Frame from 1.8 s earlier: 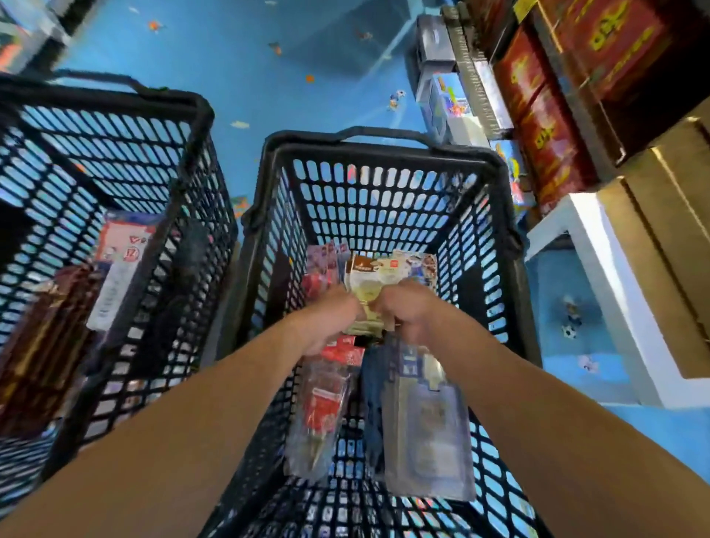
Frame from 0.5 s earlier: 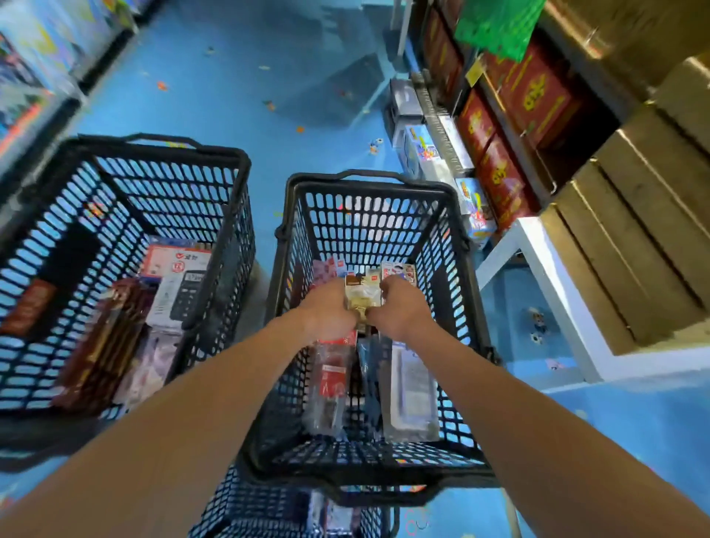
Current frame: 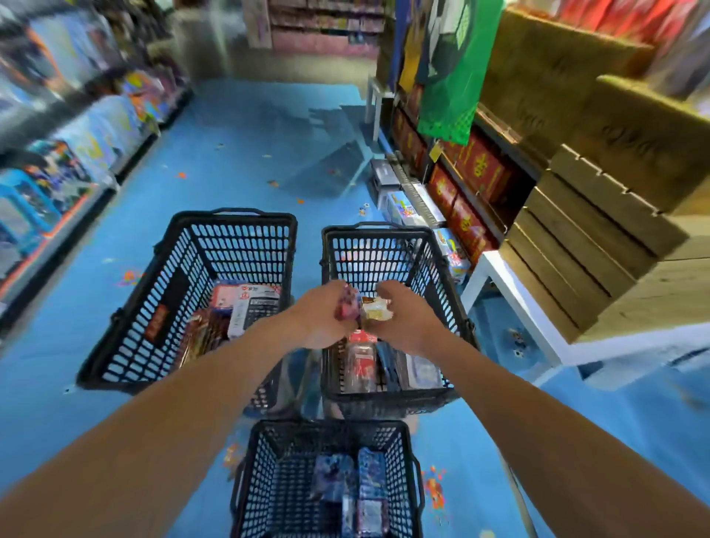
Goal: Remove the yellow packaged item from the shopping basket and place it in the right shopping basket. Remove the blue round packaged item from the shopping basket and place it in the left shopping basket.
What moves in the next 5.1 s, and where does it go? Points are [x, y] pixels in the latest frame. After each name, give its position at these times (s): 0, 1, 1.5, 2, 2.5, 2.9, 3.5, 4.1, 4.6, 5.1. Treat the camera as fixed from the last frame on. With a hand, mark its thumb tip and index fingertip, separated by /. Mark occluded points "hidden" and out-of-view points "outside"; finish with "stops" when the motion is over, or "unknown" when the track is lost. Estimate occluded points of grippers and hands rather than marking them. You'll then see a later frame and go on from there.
blue pack with round item: [333, 475] [333, 475] [330, 479] [328, 468] [321, 466] [320, 467] [306, 475] [307, 469] stops
blue pack with round item: [348, 512] [348, 512] [348, 512] [348, 512] [348, 512] [344, 513] [330, 465] [313, 493] hidden hidden
blue pack with round item: hidden hidden hidden [339, 489] [339, 489] [339, 489] [339, 489] [339, 489] [339, 489] [346, 467]
left hand: [357, 324]/[353, 300] [330, 520]/[322, 501] [324, 496]/[319, 488] [322, 475]/[325, 473] [315, 469]/[316, 466] [317, 476]/[318, 470] [304, 477]/[304, 476] [314, 472]/[312, 472] [311, 477]/[301, 470] [311, 478]/[306, 471]
right hand: [362, 327]/[374, 292] [361, 519]/[362, 500] [339, 496]/[340, 476] [338, 474]/[342, 474] [346, 499]/[349, 494] [347, 501]/[348, 500] [335, 462]/[340, 468] [317, 488]/[320, 485] [350, 487]/[345, 475] [335, 496]/[341, 481]

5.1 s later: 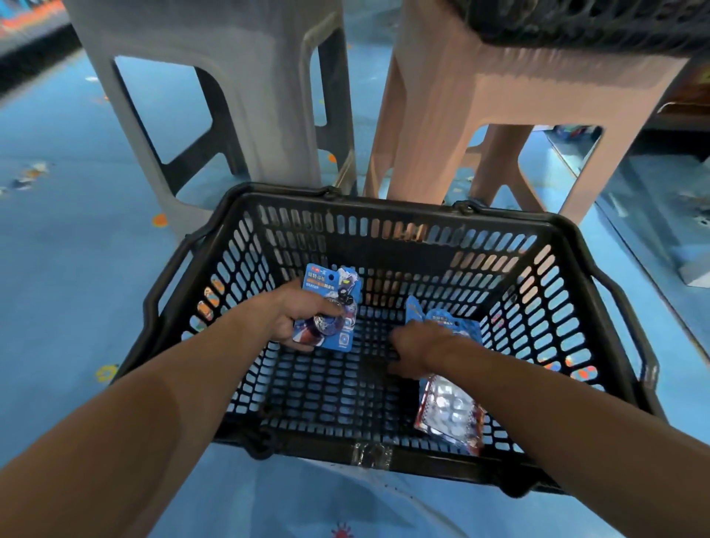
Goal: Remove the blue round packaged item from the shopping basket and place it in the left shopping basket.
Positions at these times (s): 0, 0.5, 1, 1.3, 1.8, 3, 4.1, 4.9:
blue pack with round item: [328, 308] [318, 298] hidden hidden hidden hidden hidden hidden
blue pack with round item: [414, 314] [375, 274] [360, 278] [358, 292] [355, 311] [329, 273] hidden hidden
blue pack with round item: [452, 382] [452, 382] [452, 382] [452, 382] [447, 343] [382, 305] [355, 313] [313, 326]
blue pack with round item: [453, 326] [453, 326] [453, 326] [453, 326] [453, 326] [453, 326] [456, 348] [367, 269]
left hand: [344, 318]/[334, 312] [341, 296]/[320, 288] [337, 258]/[364, 285] [379, 300]/[364, 299] [374, 319]/[358, 319] [362, 243]/[366, 287] [369, 304]/[359, 315] [342, 242]/[364, 287]
right hand: [389, 363]/[400, 345] [395, 300]/[412, 292] [380, 307]/[396, 300] [386, 323]/[393, 321] [417, 357]/[429, 359] [437, 289]/[425, 267] [433, 357]/[435, 338] [400, 297]/[411, 288]

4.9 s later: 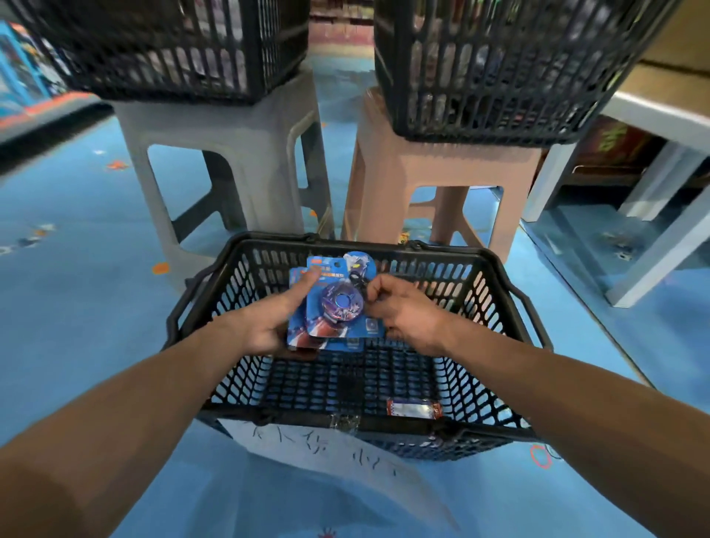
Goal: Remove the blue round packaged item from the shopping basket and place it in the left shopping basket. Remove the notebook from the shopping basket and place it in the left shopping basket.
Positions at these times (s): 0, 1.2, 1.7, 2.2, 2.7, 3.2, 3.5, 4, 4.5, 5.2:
blue pack with round item: [342, 297] outside hidden outside outside outside outside outside outside outside
left hand: [319, 270]/[338, 306] outside unknown
right hand: [366, 311]/[372, 302] outside unknown

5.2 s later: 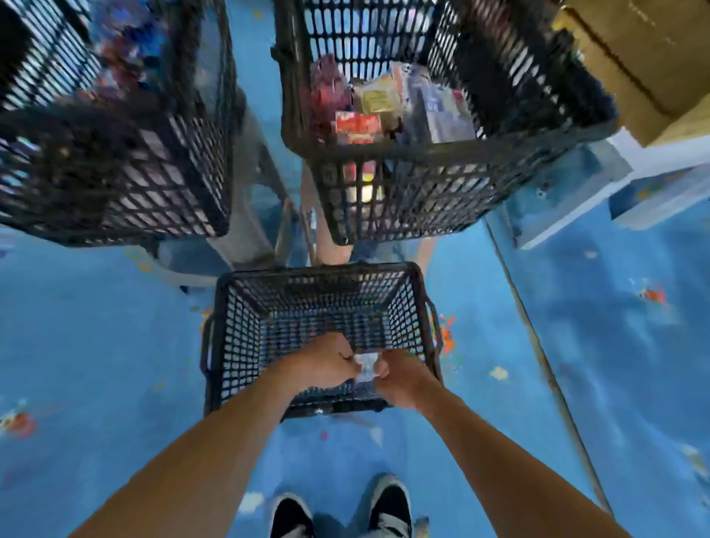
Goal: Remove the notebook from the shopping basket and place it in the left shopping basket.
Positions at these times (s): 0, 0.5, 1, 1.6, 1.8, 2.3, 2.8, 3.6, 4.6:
small red-edged white notebook: [367, 366] [367, 366] [370, 371] [353, 350] [334, 327] [272, 311] outside outside [86, 4]
left hand: [357, 369]/[338, 374] [349, 353]/[343, 345] [355, 365]/[350, 346] [343, 339]/[344, 336] [323, 332]/[325, 328] [240, 324]/[254, 316] outside [72, 9]/[60, 9] outside
right hand: [381, 384]/[380, 385] [365, 356]/[366, 343] [368, 367]/[366, 354] [354, 334]/[351, 322] [338, 326]/[352, 320] [287, 303]/[285, 296] outside outside outside

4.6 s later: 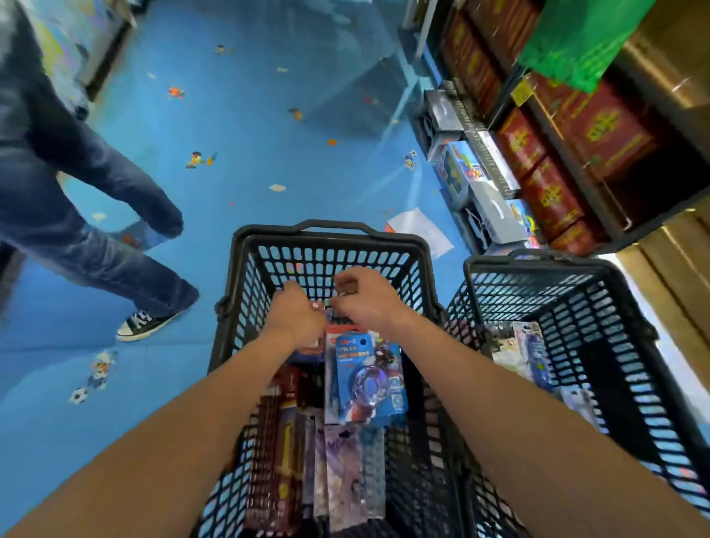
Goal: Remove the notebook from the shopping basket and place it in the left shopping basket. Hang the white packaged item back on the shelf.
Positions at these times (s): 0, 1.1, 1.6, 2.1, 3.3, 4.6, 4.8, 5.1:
small red-edged white notebook: [315, 331] [332, 322] [332, 322] [332, 322] [332, 322] hidden hidden hidden
stack of white card-holder packs: hidden [608, 469] [590, 460] [578, 457] [588, 460] outside hidden hidden
white card-holder pack: [578, 404] [568, 443] [558, 440] [549, 439] [550, 435] outside outside hidden
left hand: [315, 312]/[300, 300] [643, 501]/[600, 480] [626, 499]/[612, 488] [591, 485]/[581, 478] [613, 471]/[601, 473] unknown
right hand: [331, 301]/[336, 282] [616, 458]/[603, 457] [611, 473]/[593, 469] [608, 468]/[595, 468] [619, 448]/[617, 449] unknown

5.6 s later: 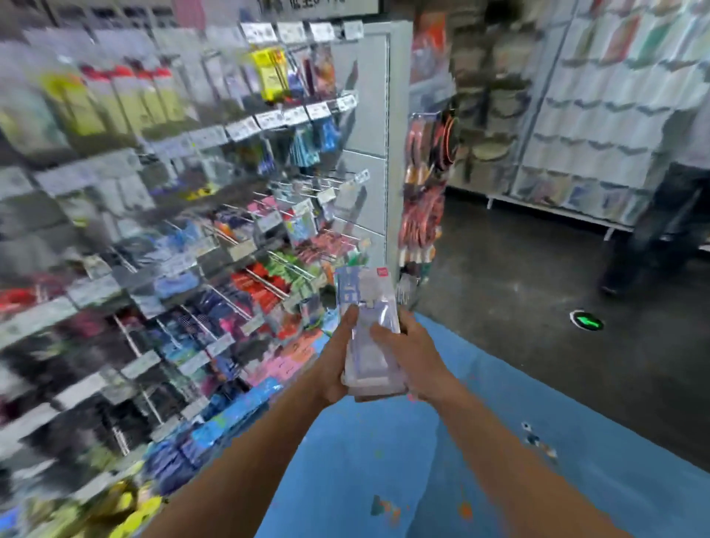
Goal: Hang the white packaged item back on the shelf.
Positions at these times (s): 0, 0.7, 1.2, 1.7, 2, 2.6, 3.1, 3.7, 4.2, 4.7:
stack of white card-holder packs: [367, 337] [303, 264] [254, 245] [220, 231] [179, 241] outside outside outside outside outside
white card-holder pack: [369, 327] [341, 251] [286, 226] [257, 210] [222, 215] [99, 249] [70, 252] [47, 238] [39, 223] hidden
left hand: [364, 309]/[389, 322] [326, 250]/[319, 266] [269, 232]/[262, 253] [226, 218]/[215, 238] [203, 233]/[186, 247] outside outside outside outside outside
right hand: [372, 329]/[372, 313] [345, 252]/[338, 247] [289, 227]/[280, 225] [260, 213]/[251, 210] [229, 221]/[216, 213] [110, 251]/[103, 244] [73, 257]/[63, 245] [34, 244]/[48, 236] [55, 225]/[60, 235] outside

